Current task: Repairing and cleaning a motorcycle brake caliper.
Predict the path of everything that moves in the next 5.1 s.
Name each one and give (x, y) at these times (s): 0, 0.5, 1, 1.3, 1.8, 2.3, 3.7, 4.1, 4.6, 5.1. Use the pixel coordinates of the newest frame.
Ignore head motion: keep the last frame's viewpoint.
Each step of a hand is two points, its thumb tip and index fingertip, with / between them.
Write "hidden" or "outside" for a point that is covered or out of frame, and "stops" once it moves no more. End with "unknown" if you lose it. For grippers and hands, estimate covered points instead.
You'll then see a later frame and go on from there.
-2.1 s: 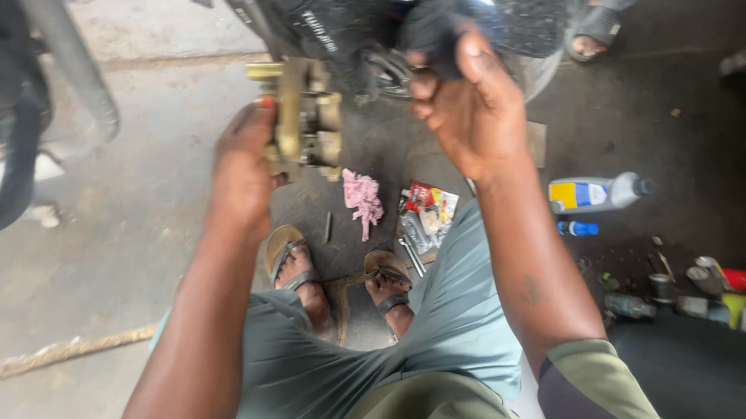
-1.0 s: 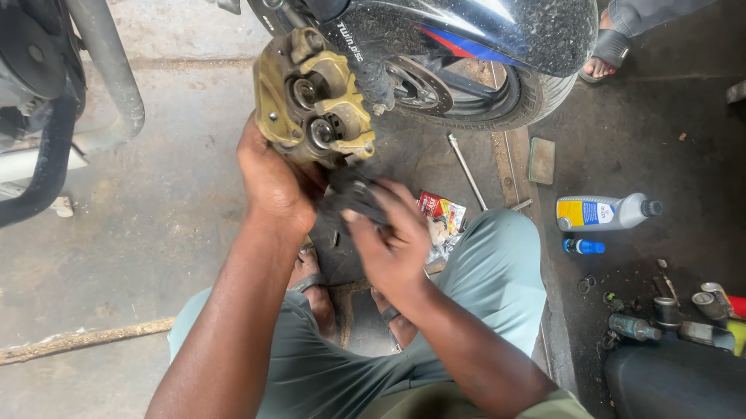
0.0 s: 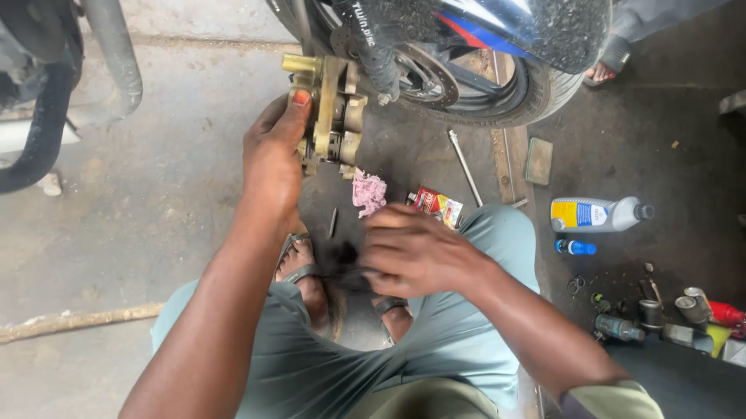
gold brake caliper: (326, 112) (330, 109) (337, 118) (328, 123) (309, 115) (330, 87) (350, 121) stops
black cleaning rag: (344, 265) (326, 174) (356, 182) (354, 182) (375, 163) (405, 146) (433, 181) (451, 196) (457, 202) (447, 210)
left hand: (300, 97)/(316, 97) (287, 100)/(326, 97) (309, 120)/(323, 99) (298, 120)/(321, 106) (284, 113)/(328, 102) (301, 105)/(335, 97) (313, 125)/(353, 110) stops
right hand: (377, 254)/(382, 249) (339, 177)/(335, 176) (413, 197)/(428, 207) (420, 201)/(427, 204) (397, 214)/(402, 205) (380, 221)/(382, 209) (421, 192)/(422, 187) (450, 194)/(460, 175) (449, 199)/(453, 200) (439, 204)/(446, 185)

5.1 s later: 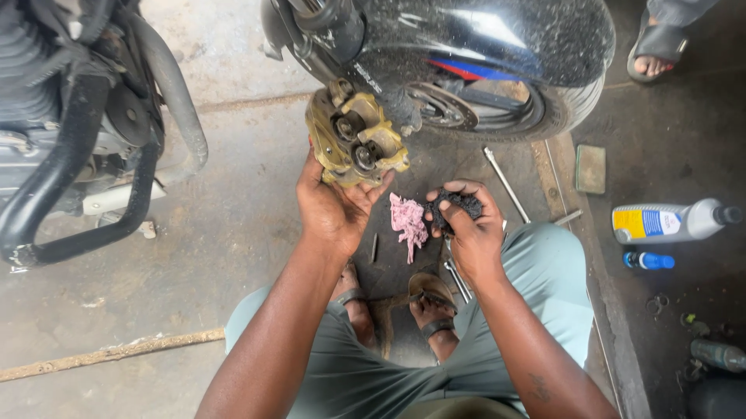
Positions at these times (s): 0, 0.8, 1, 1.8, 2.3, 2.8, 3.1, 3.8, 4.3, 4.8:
gold brake caliper: (353, 135) (358, 129) (357, 127) (362, 125) (353, 128) (345, 133) (347, 138) (325, 140) (329, 138) (327, 131)
black cleaning rag: (455, 212) (438, 237) (430, 238) (442, 236) (447, 232) (442, 213) (453, 222) (334, 136) (342, 129) (338, 128)
left hand: (318, 143)/(353, 127) (314, 136)/(354, 123) (312, 131)/(355, 120) (313, 127)/(361, 121) (298, 131)/(343, 119) (288, 130)/(339, 115) (294, 130)/(345, 118) (294, 142)/(327, 136) (310, 135)/(332, 134) (300, 131)/(334, 128)
right hand: (447, 207)/(451, 188) (415, 232)/(417, 224) (427, 228)/(416, 225) (427, 219)/(432, 208) (449, 227)/(446, 188) (439, 220)/(460, 181) (463, 227)/(478, 206) (360, 172)/(334, 150) (369, 161)/(376, 159) (364, 146)/(347, 113)

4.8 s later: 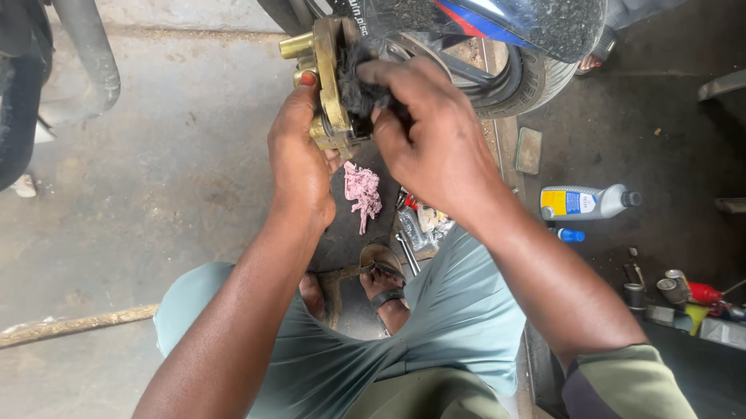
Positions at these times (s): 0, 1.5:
gold brake caliper: (332, 87) (346, 100)
black cleaning rag: (364, 84) (425, 141)
right hand: (391, 109)/(377, 66) (437, 167)/(431, 143)

